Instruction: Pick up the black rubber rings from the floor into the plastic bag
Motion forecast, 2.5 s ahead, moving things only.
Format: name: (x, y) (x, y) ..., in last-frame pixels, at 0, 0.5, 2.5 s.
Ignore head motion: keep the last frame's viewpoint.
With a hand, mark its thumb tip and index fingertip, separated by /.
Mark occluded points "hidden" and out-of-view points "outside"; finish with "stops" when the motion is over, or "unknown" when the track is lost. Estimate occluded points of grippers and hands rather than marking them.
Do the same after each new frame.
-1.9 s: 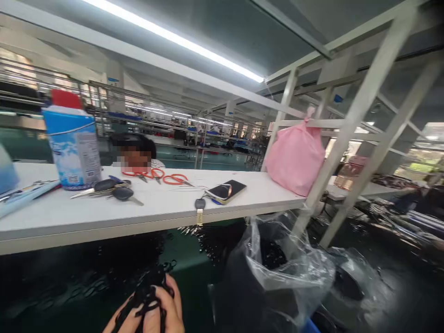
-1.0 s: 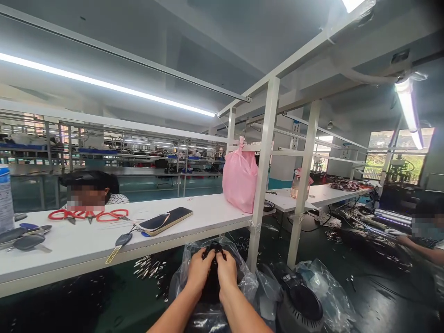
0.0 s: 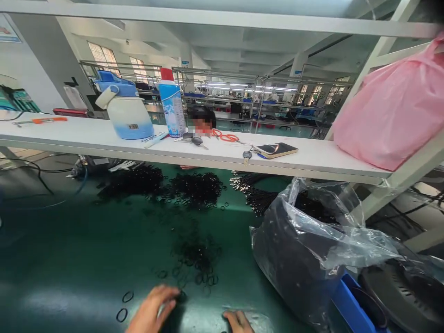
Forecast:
left hand: (181, 296)/(184, 292) outside (154, 286)/(159, 283)

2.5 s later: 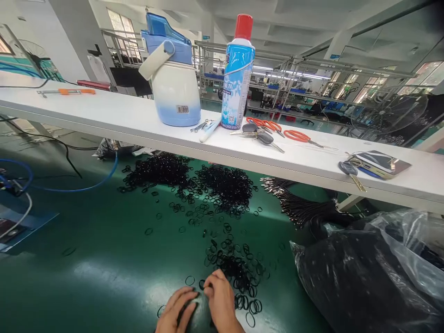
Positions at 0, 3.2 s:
bunch of black rubber rings: (233, 271) (221, 224)
left hand: (196, 301)/(198, 294) (189, 229)/(187, 221)
right hand: (211, 290)/(202, 289) (220, 211)/(223, 207)

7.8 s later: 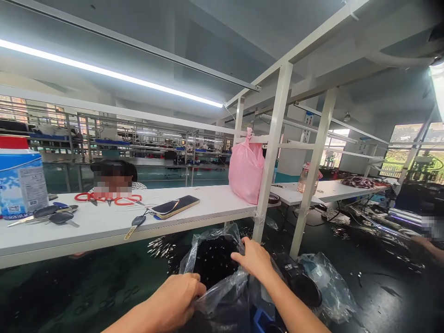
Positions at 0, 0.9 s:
clear plastic bag of rings: (219, 287) (210, 306)
left hand: (192, 303)/(196, 313) (188, 294)/(174, 311)
right hand: (237, 252)/(241, 244) (255, 227)/(247, 229)

